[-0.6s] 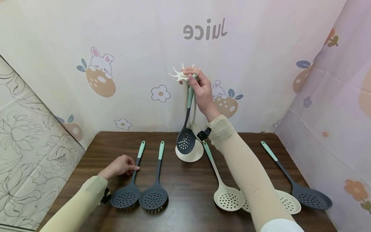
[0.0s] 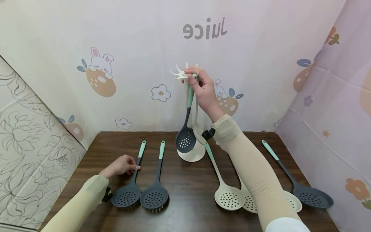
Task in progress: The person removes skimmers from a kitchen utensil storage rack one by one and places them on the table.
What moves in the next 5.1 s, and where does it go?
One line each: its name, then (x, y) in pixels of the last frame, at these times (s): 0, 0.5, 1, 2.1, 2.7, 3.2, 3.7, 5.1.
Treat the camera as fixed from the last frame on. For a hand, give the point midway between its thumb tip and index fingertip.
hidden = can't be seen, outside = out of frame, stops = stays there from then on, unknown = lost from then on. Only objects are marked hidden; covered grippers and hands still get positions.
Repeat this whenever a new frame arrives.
left hand: (141, 169) (141, 170) (141, 170) (141, 170) (141, 170) (141, 170) (141, 160) (186, 130)
right hand: (192, 73) (191, 75) (189, 75) (193, 73) (205, 65) (200, 67) (198, 73) (199, 73)

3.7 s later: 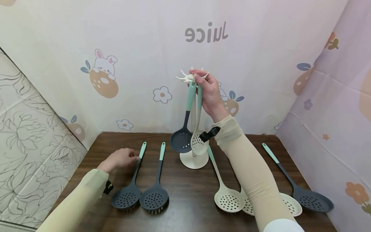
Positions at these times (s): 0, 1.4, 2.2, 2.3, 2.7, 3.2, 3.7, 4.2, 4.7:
left hand: (141, 161) (187, 131) (193, 128) (191, 125) (194, 126) (191, 126) (188, 131) (189, 132) (191, 134)

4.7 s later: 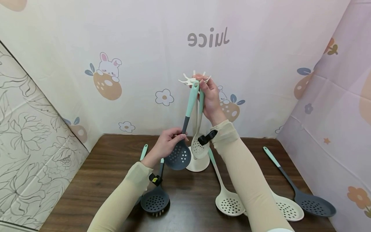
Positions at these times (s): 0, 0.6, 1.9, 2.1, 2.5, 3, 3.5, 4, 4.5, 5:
dark gray skimmer with mint handle: (185, 126) (185, 125) (166, 133) (162, 134) (153, 135) (141, 139) (133, 142) (121, 145) (115, 151) (112, 159)
left hand: (192, 136) (192, 135) (174, 140) (169, 140) (160, 140) (148, 143) (140, 144) (127, 146) (121, 151) (119, 158)

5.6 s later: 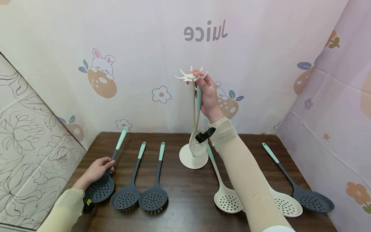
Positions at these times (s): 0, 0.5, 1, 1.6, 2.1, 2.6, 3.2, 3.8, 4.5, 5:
dark gray skimmer with mint handle: (111, 166) (112, 169) (114, 172) (115, 170) (113, 168) (114, 171) (114, 176) stops
left hand: (118, 164) (120, 168) (121, 170) (121, 169) (120, 167) (120, 171) (119, 175) stops

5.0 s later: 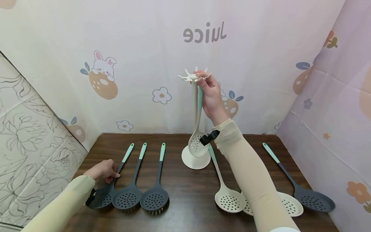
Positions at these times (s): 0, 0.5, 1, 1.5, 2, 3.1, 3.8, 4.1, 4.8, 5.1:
left hand: (120, 178) (120, 178) (121, 178) (121, 178) (120, 176) (164, 138) (200, 126) (205, 126) stops
right hand: (204, 75) (205, 75) (206, 77) (204, 77) (203, 79) (209, 78) (212, 78) stops

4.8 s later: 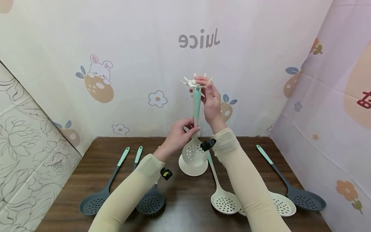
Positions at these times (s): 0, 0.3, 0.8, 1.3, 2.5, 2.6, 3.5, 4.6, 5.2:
white skimmer with mint handle: (196, 125) (195, 125) (195, 125) (195, 125) (193, 127) (193, 127) (187, 130) (166, 136) (151, 139)
left hand: (205, 128) (203, 128) (204, 128) (203, 129) (202, 129) (202, 130) (196, 132) (174, 137) (159, 138)

